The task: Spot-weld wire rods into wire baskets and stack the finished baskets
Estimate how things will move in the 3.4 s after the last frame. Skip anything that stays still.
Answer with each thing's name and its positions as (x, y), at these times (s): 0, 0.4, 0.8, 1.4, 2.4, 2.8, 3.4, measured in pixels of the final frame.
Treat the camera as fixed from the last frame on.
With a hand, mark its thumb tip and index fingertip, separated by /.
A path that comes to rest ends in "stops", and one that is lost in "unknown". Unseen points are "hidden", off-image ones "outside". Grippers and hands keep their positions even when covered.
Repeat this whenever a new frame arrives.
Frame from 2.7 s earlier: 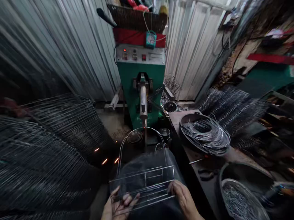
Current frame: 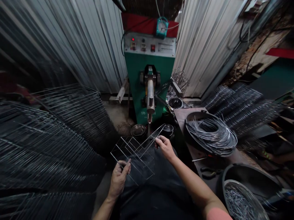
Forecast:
wire basket with arched handle: (135, 158) (134, 164) (137, 161) (134, 141) (135, 139) (133, 140) (135, 139)
left hand: (130, 163)/(127, 167) (129, 163)/(121, 157) (153, 149)/(150, 143) (151, 132)/(147, 130) (150, 127)/(147, 127) (149, 125)/(144, 126) (147, 130)/(144, 129)
right hand: (156, 138)/(156, 144) (154, 145)/(155, 149) (156, 142)/(156, 147) (154, 128)/(153, 131) (153, 130)/(151, 132) (157, 145)/(155, 146) (166, 151)/(165, 152)

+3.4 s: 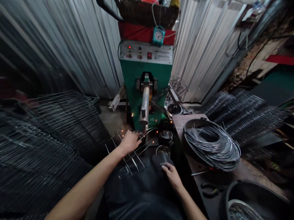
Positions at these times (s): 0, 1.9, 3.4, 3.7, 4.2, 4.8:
wire basket with arched handle: (127, 152) (119, 209) (126, 178) (127, 163) (127, 156) (126, 157)
left hand: (141, 141)/(138, 140) (133, 172)/(135, 170) (145, 154)/(141, 152) (145, 146)/(142, 143) (143, 139)/(140, 136) (145, 139)/(141, 138)

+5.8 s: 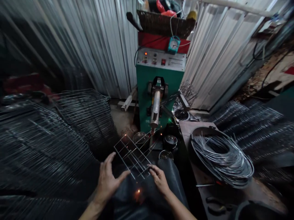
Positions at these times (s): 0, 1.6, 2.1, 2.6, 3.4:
rectangular wire basket frame: hidden hidden outside hidden (144, 167)

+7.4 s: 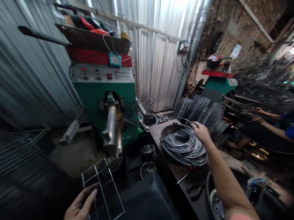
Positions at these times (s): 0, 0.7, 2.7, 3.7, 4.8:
rectangular wire basket frame: hidden outside (107, 172) (106, 173) (104, 174)
curved wire handle rod: (185, 120) (120, 188) (120, 155) (122, 154) (125, 153)
right hand: (192, 124)/(189, 124) (134, 181)/(135, 181) (123, 152)/(125, 153) (124, 150)/(126, 151) (130, 155)/(130, 155)

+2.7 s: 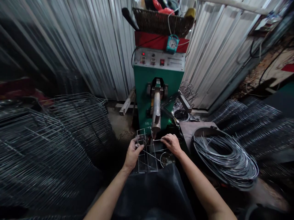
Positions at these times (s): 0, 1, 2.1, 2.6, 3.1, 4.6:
rectangular wire basket frame: (147, 150) (145, 151) (145, 151) (146, 148) (146, 144) (145, 144)
curved wire handle rod: (157, 141) (158, 141) (162, 141) (161, 138) (160, 136) (161, 136)
left hand: (143, 144)/(139, 137) (144, 142)/(141, 136) (144, 145)/(139, 138) (145, 141)/(140, 134) (145, 138)/(140, 132) (145, 138)/(141, 131)
right hand: (160, 140)/(161, 141) (161, 138)/(161, 140) (166, 145)/(165, 145) (166, 141)/(165, 142) (165, 138)/(164, 140) (164, 138)/(164, 139)

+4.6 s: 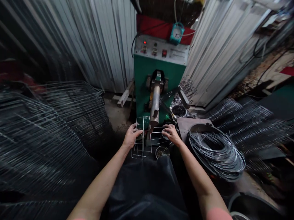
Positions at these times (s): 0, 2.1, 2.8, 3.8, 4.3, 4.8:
rectangular wire basket frame: (142, 137) (140, 177) (145, 159) (148, 144) stops
curved wire handle rod: (158, 130) (164, 155) (166, 140) (163, 129) stops
right hand: (161, 132)/(162, 133) (166, 149)/(166, 149) (162, 140)/(163, 139) (160, 128)/(161, 128) stops

